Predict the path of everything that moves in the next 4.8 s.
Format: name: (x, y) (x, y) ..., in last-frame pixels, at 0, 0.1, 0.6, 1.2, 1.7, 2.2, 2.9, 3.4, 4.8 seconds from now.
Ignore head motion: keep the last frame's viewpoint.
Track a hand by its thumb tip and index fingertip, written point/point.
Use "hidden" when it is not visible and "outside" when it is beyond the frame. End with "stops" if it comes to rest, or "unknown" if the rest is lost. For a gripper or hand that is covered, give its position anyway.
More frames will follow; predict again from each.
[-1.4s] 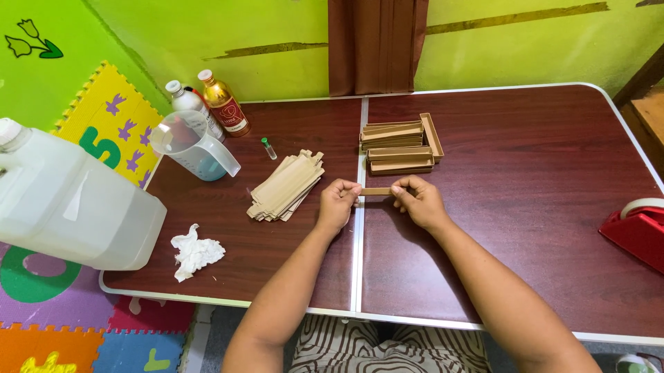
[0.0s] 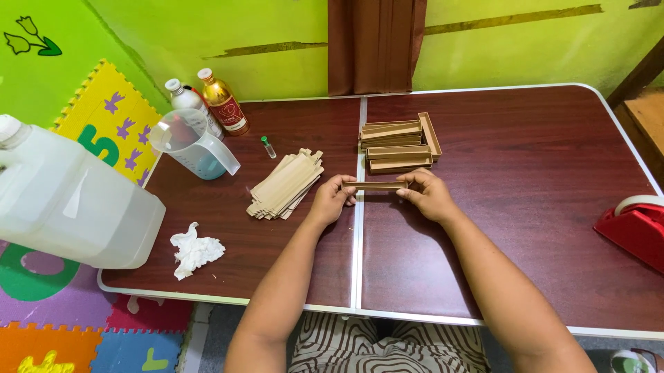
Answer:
folded brown cardboard tray: (375, 185) (377, 184) (405, 169) stops
flat tan cardboard blank: (284, 183) (284, 183) (284, 183) (284, 183) (284, 183) (281, 179) (281, 166) (288, 166) (383, 189)
left hand: (353, 188)/(356, 179) (354, 188)/(356, 177) (321, 168)/(322, 166) (314, 182)/(310, 179) (309, 179)/(309, 178) (294, 174)/(295, 177) (280, 170)/(276, 162) (297, 168)/(294, 167) (355, 183)/(352, 174)
right hand: (399, 191)/(398, 177) (402, 189)/(401, 175) (430, 175)/(432, 163) (433, 174)/(435, 161) (431, 177)/(437, 161) (429, 176)/(439, 161) (416, 181)/(422, 163) (412, 183)/(418, 165) (392, 192)/(396, 179)

